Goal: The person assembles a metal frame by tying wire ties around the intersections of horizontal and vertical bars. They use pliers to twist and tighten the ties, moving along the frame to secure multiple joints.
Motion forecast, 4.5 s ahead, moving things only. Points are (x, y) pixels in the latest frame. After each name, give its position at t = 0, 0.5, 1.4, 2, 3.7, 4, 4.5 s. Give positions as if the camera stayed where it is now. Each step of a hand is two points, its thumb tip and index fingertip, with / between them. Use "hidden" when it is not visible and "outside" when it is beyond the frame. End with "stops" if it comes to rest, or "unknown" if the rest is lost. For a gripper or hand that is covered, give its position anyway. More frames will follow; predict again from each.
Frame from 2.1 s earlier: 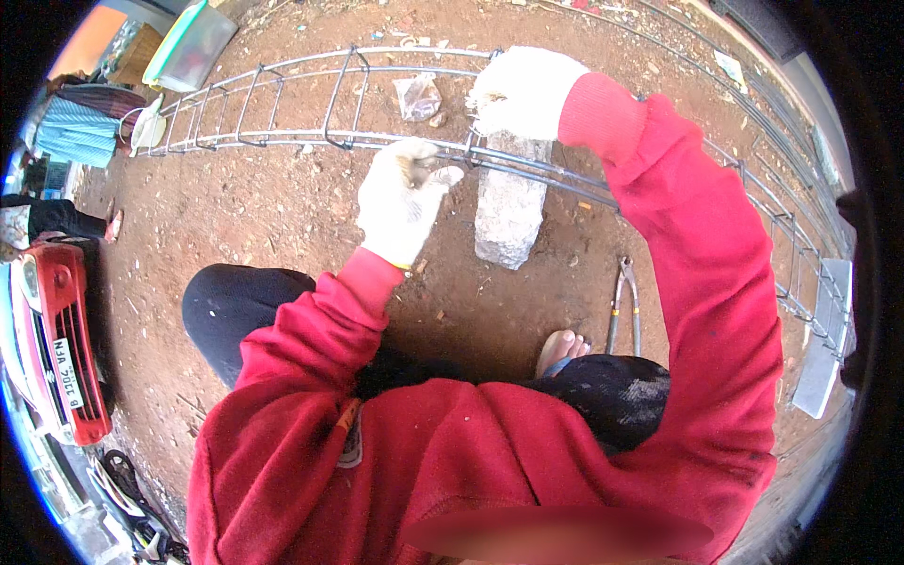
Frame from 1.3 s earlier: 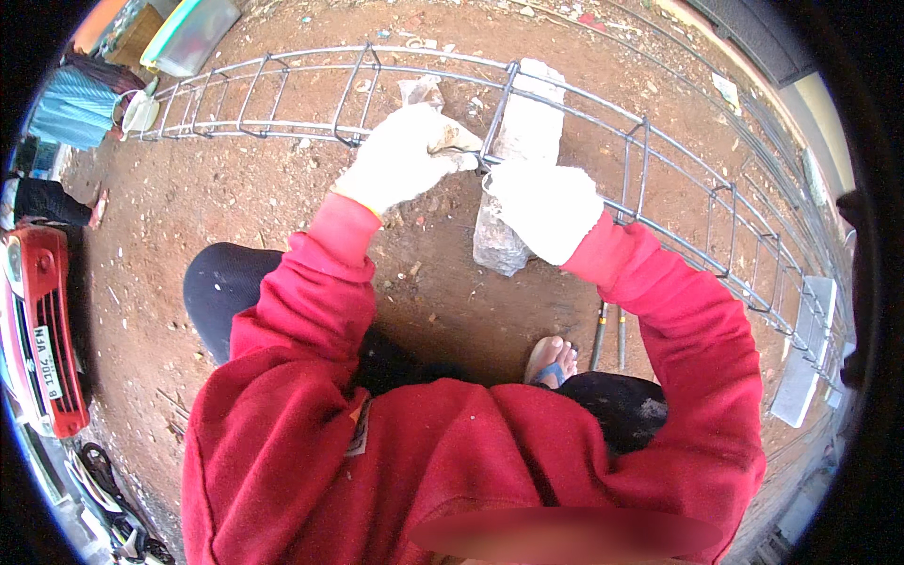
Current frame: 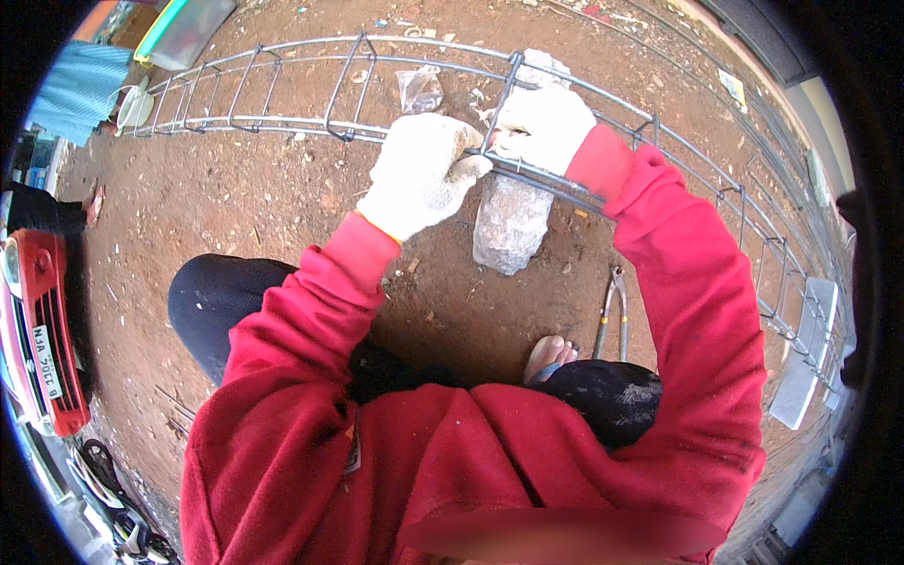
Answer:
pliers with grey and orange handles: (614, 308) (614, 308) (614, 308) (614, 308) (611, 131) (569, 122) (586, 123)
thin tie wire: (483, 151) (481, 144) (499, 142) (485, 133) (461, 162) stops
left hand: (486, 163)/(479, 146) (456, 138)/(465, 131) (486, 166)/(483, 148) (483, 129)/(482, 116) (652, 182)/(684, 188) (612, 145)/(654, 157) (588, 145)/(669, 176)
right hand: (500, 143)/(501, 136) (499, 156)/(500, 140) (517, 129)/(510, 121) (436, 193)/(466, 179) (595, 61)/(535, 19) (477, 46)/(449, 37) (554, 39)/(544, 22)

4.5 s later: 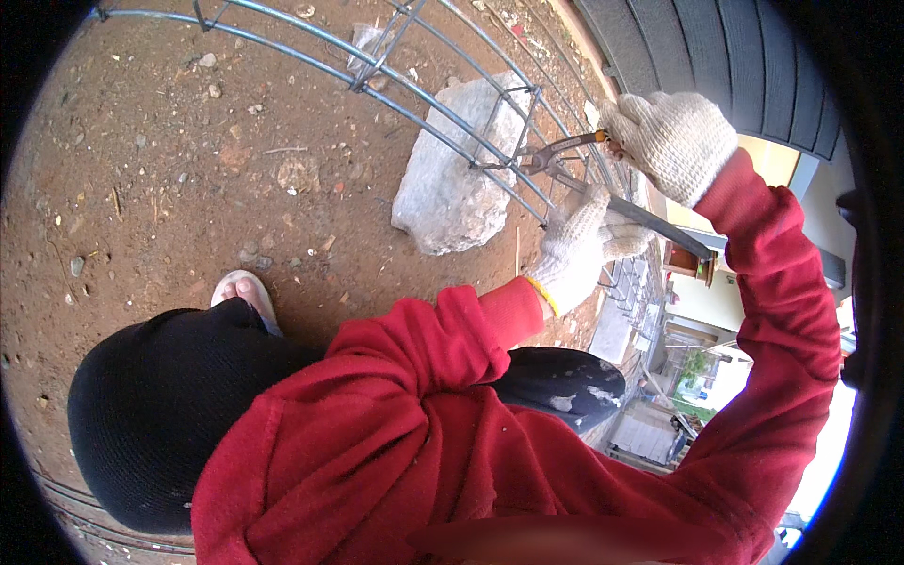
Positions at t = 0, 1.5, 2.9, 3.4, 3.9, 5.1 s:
pliers with grey and orange handles: (579, 165) (576, 161) (585, 170) (589, 190) (587, 184) (534, 305)
thin tie wire: (497, 165) (493, 164) (499, 176) (503, 180) (503, 183) (440, 154)
left hand: (587, 186)/(620, 215) (589, 182)/(614, 194) (569, 133)/(586, 134) (570, 158)/(597, 150) (587, 151)/(601, 167) (526, 291)/(528, 296)
right hand: (628, 134)/(621, 114) (629, 149)/(614, 111) (682, 268)/(649, 153) (644, 280)/(653, 277) (643, 287)/(648, 302) (535, 336)/(531, 335)

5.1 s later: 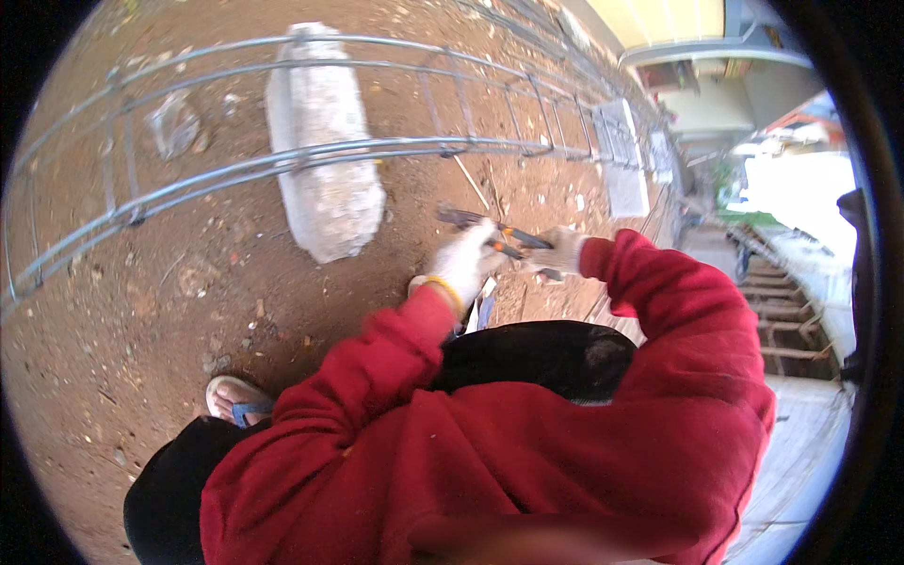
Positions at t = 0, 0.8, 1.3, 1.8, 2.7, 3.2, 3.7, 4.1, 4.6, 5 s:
pliers with grey and orange handles: (499, 236) (417, 252) stops
thin tie wire: hidden hidden hidden hidden hidden hidden (132, 297) (252, 259) (472, 216) (473, 236)
left hand: (483, 225)/(490, 227) (404, 258)/(398, 259) (401, 261)/(392, 257) (472, 231)/(469, 203) (141, 312)/(130, 294) (125, 318)/(116, 311) (133, 311)/(126, 301) (151, 347)/(145, 350) (452, 256)/(456, 216) (496, 236)/(488, 227)
right hand: (522, 263)/(521, 260) (508, 170)/(514, 168) (530, 195)/(542, 193) (520, 218)/(524, 203) (398, 326)/(356, 304) (388, 291)/(368, 293) (549, 200)/(545, 198) (512, 182)/(517, 182) (507, 225)/(501, 209) (552, 238)/(554, 231)

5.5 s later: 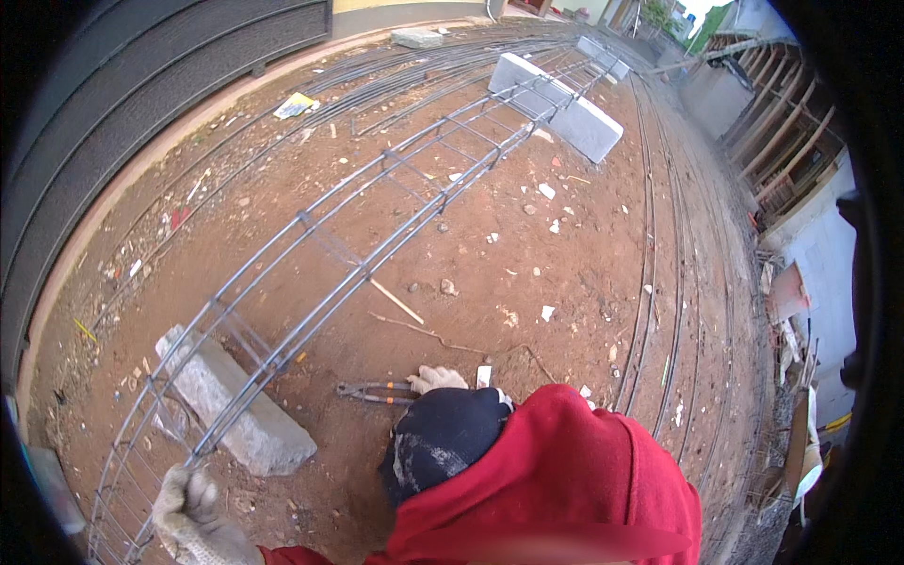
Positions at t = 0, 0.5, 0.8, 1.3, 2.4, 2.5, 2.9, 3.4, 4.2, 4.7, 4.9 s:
pliers with grey and orange handles: (386, 393) (394, 385) (463, 428) (315, 511) (291, 498) stops
thin tie wire: (223, 478) (136, 517) (96, 536) (134, 540) (155, 471) (163, 469) (153, 523) (172, 512) (171, 489) (154, 465) (155, 470)
left hand: (166, 511)/(175, 475) (115, 547)/(111, 514) unknown
right hand: (420, 393)/(412, 380) (418, 403)/(427, 381) (491, 438)/(512, 411) (331, 521)/(318, 503) (149, 489)/(152, 476) (168, 501)/(171, 491) (245, 556)/(255, 549) (173, 501)/(165, 482) (169, 464)/(163, 451) (144, 445)/(143, 433) (141, 457)/(135, 439)

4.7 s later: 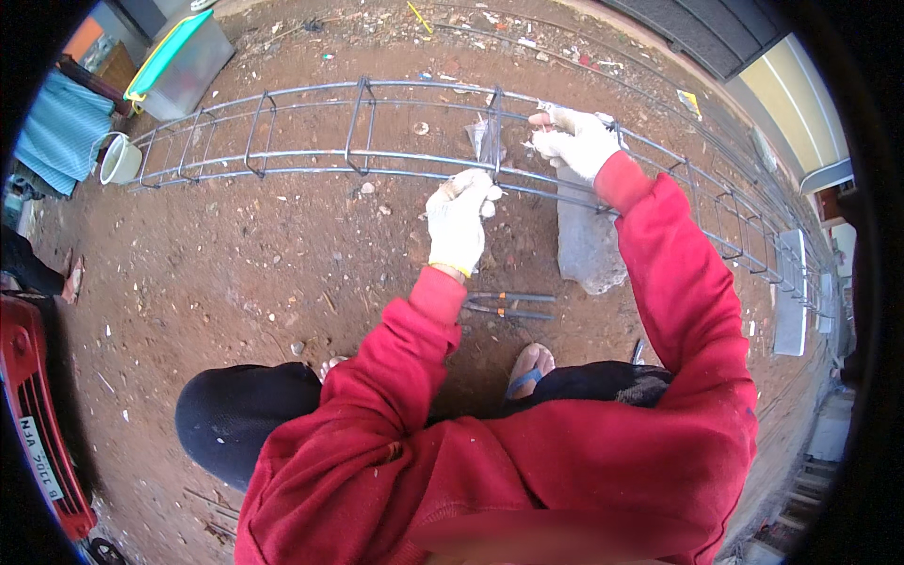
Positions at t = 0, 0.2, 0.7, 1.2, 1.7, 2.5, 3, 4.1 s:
thin tie wire: (506, 153) (497, 155) (495, 161) (493, 181) (495, 181) (505, 168) (500, 164) (501, 161)
left hand: (481, 179)/(481, 173) (487, 179)/(487, 175) (496, 182)/(501, 173) (495, 188)/(499, 183) (494, 192)/(499, 184) (498, 172)/(497, 185) stops
right hand: (534, 136)/(531, 130) (519, 135)/(516, 121) (498, 138)/(504, 133) (509, 219)/(491, 211) (520, 213)/(499, 184) (516, 185)/(516, 168) (515, 171)/(512, 158) (513, 165)/(509, 152)

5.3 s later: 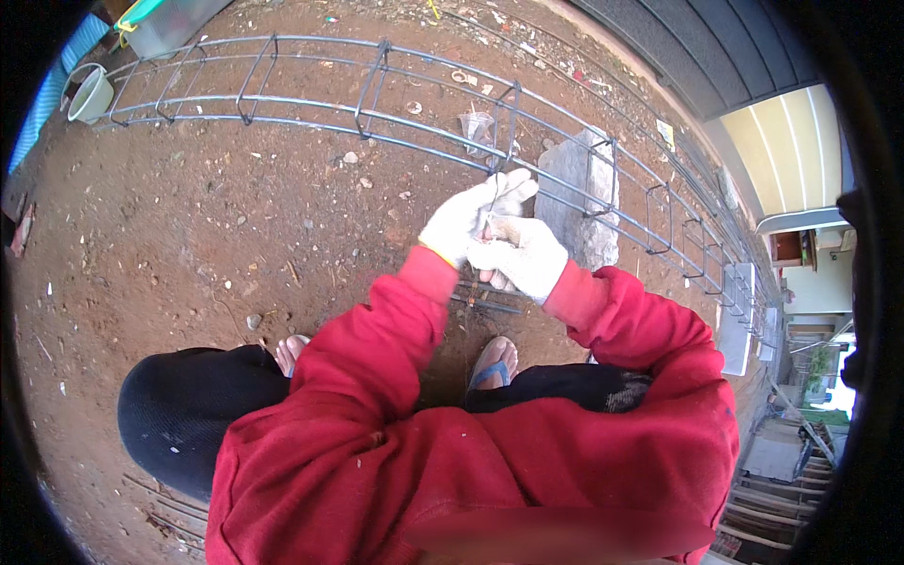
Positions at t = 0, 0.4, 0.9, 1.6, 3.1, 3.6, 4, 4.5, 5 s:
pliers with grey and orange handles: (480, 298) (480, 298) (480, 298) hidden (495, 299) (563, 249) (594, 271) (586, 281) (571, 295)
thin tie wire: (593, 213) (593, 213) (593, 213) (593, 213) (593, 213) (593, 213) (593, 213) (593, 213) (573, 229)
thin tie wire: (493, 202) (507, 209) (509, 170) (479, 165) (369, 133) stops
left hand: (496, 177)/(519, 171) (500, 169)/(515, 162) (497, 170)/(507, 173) (499, 165)/(499, 167) (414, 289)/(419, 281) (537, 265)/(550, 276) (561, 267)/(567, 285) (566, 270)/(576, 286) (510, 209)/(550, 214)
right hand: (477, 250)/(478, 251) (490, 266)/(498, 254) (587, 160)/(593, 150) (389, 237)/(394, 225) (528, 319)/(534, 296) (620, 273)/(637, 260) (643, 286)/(646, 271) (588, 314)/(586, 305) (536, 327)/(541, 326)

